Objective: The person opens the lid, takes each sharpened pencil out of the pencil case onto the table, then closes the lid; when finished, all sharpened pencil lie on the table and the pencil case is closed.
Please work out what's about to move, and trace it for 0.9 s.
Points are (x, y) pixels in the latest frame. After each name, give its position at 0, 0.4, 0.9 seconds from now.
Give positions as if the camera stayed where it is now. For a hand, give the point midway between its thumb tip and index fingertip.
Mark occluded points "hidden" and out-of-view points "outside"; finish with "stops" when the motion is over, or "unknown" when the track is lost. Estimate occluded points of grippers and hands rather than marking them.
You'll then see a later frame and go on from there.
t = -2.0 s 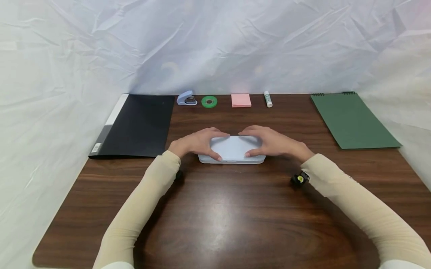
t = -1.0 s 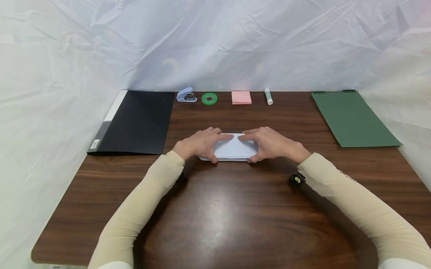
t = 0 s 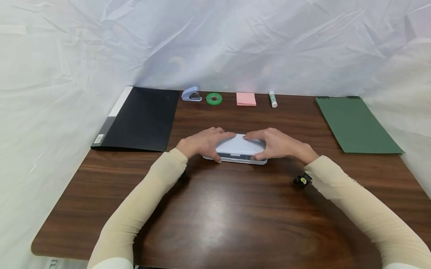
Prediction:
left hand: (230, 149) (221, 146) (216, 135)
right hand: (249, 147) (250, 143) (252, 131)

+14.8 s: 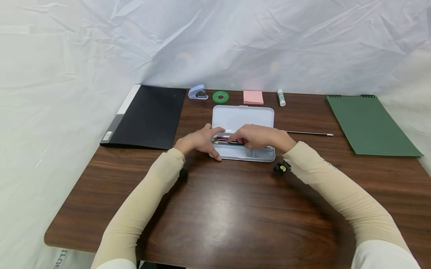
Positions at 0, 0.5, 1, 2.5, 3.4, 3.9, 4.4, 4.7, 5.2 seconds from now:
black striped pencil: hidden (241, 141) (250, 141) (303, 138) (301, 139) (301, 139) (302, 137) stops
right hand: (238, 145) (238, 143) (246, 139) (298, 137) (301, 138) (306, 136) (309, 133) stops

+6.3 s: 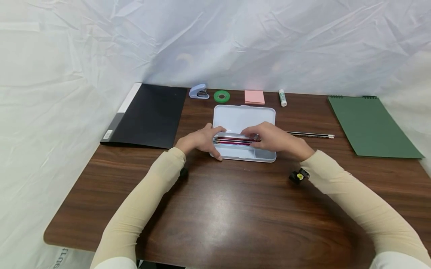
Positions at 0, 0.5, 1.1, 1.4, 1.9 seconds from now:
red pencil: (241, 139) (241, 139) (241, 143) (242, 143) (256, 139)

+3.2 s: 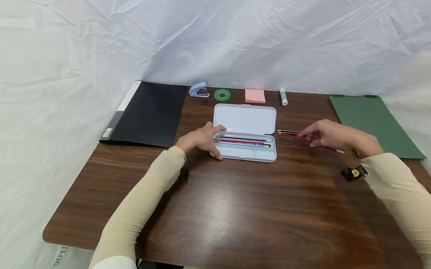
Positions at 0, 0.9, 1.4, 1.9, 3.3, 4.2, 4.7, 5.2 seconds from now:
light blue pencil: (243, 144) (243, 144) (243, 144) (243, 144) (243, 144) (244, 142) (252, 139) (271, 138)
right hand: (307, 142) (308, 139) (310, 136) (309, 134) (241, 141) (239, 143) (248, 138) (269, 136)

